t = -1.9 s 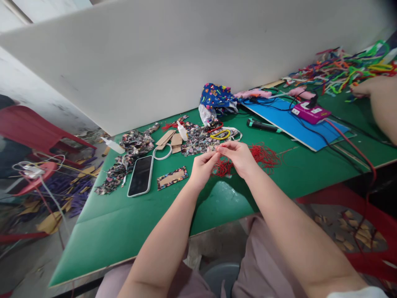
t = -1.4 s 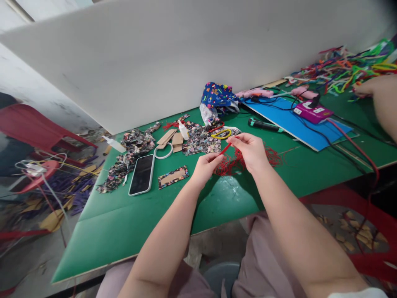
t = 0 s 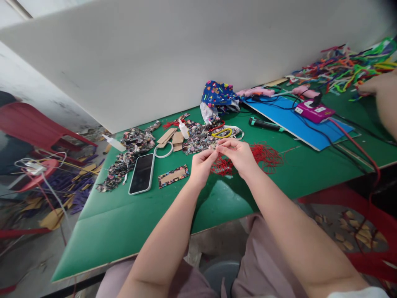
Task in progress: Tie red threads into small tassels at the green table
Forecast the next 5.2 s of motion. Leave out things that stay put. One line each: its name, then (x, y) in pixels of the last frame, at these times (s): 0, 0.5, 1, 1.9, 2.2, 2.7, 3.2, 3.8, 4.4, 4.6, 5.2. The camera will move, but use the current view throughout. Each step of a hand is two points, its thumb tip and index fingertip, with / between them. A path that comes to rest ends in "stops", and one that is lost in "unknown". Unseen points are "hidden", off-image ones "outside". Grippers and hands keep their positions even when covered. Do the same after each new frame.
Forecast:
left hand: (220, 151)/(221, 155) (216, 149)/(219, 151) (211, 147)/(215, 148) (215, 149)/(217, 150) (217, 149)/(217, 150) (219, 151)/(219, 150) (218, 150)/(219, 150) (217, 149)/(218, 150) (218, 150)/(219, 151) stops
right hand: (216, 147)/(218, 149) (220, 142)/(217, 144) (220, 144)/(218, 142) (217, 148)/(218, 147) (220, 145)/(217, 145) (222, 144)/(219, 143) (224, 140)/(219, 144) (222, 144)/(219, 144) stops

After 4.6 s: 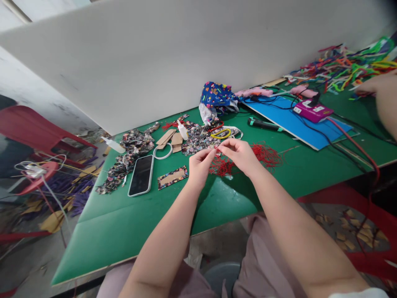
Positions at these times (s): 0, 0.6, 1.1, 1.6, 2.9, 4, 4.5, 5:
right hand: (219, 147)/(218, 149) (220, 146)/(218, 149) (218, 148)/(217, 151) (219, 147)/(218, 150) (214, 150)/(211, 145) (215, 149)/(216, 147) (226, 138)/(223, 140) (218, 148)/(218, 147)

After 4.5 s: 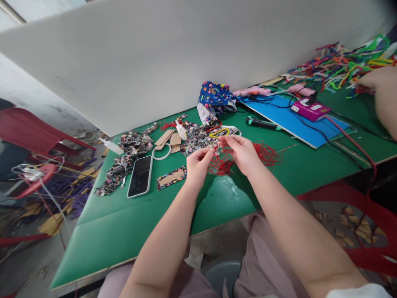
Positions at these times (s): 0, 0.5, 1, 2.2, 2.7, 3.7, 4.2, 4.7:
right hand: (224, 138)/(221, 139) (216, 148)/(217, 147) (217, 147)/(215, 146) (217, 150)/(213, 149) (216, 149)/(215, 150) (216, 147)/(217, 150) (217, 147)/(214, 148) (218, 144)/(216, 146)

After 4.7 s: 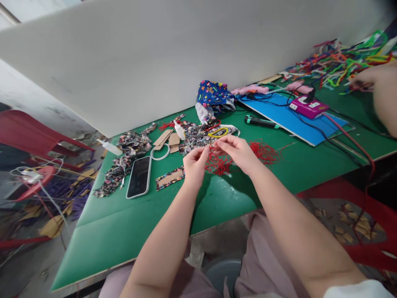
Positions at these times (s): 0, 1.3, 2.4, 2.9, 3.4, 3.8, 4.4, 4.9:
right hand: (217, 144)/(214, 145) (214, 148)/(214, 147) (214, 147)/(213, 144) (210, 149)/(209, 146) (216, 142)/(213, 142) (210, 150)/(211, 146) (213, 152)/(219, 149) (214, 150)/(219, 148)

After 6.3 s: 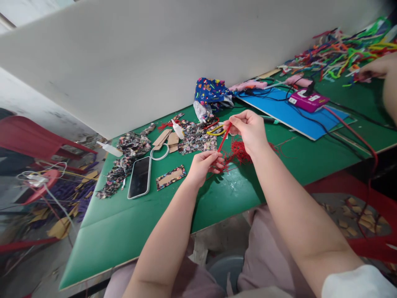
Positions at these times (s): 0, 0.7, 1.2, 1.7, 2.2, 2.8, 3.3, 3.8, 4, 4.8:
small bunch of red threads: (223, 149) (241, 150) (247, 148) (246, 149) (207, 173) (204, 178) (210, 172) (214, 170) (208, 174) (192, 185)
left hand: (221, 153)/(222, 156) (214, 152)/(216, 152) (225, 161)/(226, 162) (225, 140)/(223, 141) (199, 179)/(198, 179) (202, 184)/(198, 177) (197, 180)/(196, 182) (199, 179)/(200, 177) (199, 180)/(198, 181) (192, 172)/(193, 173)
right hand: (229, 114)/(234, 118) (259, 106)/(263, 111) (258, 108)/(262, 113) (265, 105)/(269, 110) (209, 152)/(215, 151) (212, 174)/(215, 175) (222, 167)/(223, 169) (225, 162)/(228, 164) (220, 170)/(220, 173) (199, 175)/(207, 174)

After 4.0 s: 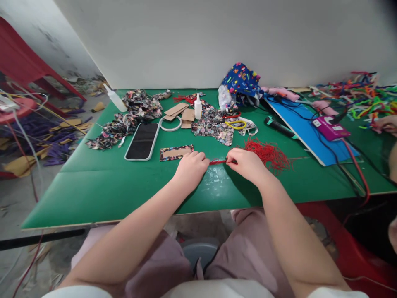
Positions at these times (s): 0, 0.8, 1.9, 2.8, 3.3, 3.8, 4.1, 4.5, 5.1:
small bunch of red threads: (218, 162) (201, 167) (217, 160) (209, 164) (209, 164) (218, 162) stops
left hand: (207, 165)/(205, 166) (205, 155)/(205, 156) (212, 156)/(215, 155) (214, 155)/(217, 157) (213, 153)/(215, 162) (207, 149)/(214, 151) (206, 152)/(210, 151) (208, 158)/(211, 152) (206, 160)/(211, 154)
right hand: (231, 162)/(231, 165) (215, 160)/(222, 161) (224, 146)/(230, 149) (207, 163)/(213, 164) (211, 153)/(217, 154) (219, 148)/(223, 147) (214, 152)/(217, 150) (212, 155)/(215, 153) (212, 155)/(214, 153)

